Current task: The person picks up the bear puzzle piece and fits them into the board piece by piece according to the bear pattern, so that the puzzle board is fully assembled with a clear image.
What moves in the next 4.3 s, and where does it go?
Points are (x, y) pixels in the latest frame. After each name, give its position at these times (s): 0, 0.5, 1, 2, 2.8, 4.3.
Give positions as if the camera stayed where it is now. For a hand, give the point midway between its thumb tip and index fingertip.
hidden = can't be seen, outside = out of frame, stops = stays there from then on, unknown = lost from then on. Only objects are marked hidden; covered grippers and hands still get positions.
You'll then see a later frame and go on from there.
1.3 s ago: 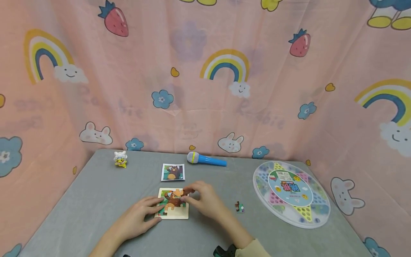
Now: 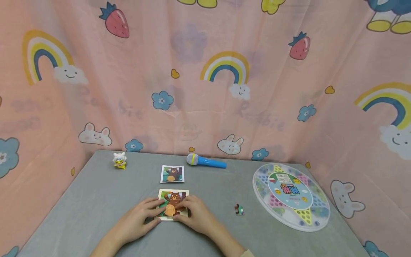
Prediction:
right hand: (180, 212) (181, 212) (181, 212) (181, 212) (190, 204) (247, 200)

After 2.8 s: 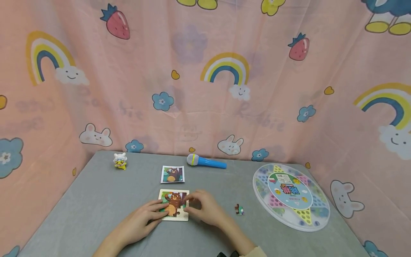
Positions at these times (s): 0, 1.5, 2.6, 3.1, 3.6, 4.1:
green and brown puzzle piece: (239, 210) (239, 210) (239, 209) (239, 209) (239, 208) (236, 200)
right hand: (190, 204) (247, 200) (245, 210) (245, 209) (245, 208) (242, 200)

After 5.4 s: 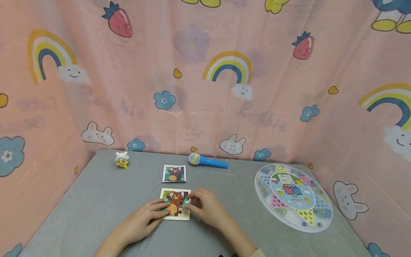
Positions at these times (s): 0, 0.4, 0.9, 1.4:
green and brown puzzle piece: (185, 202) (183, 209) stops
right hand: (192, 202) (189, 210) stops

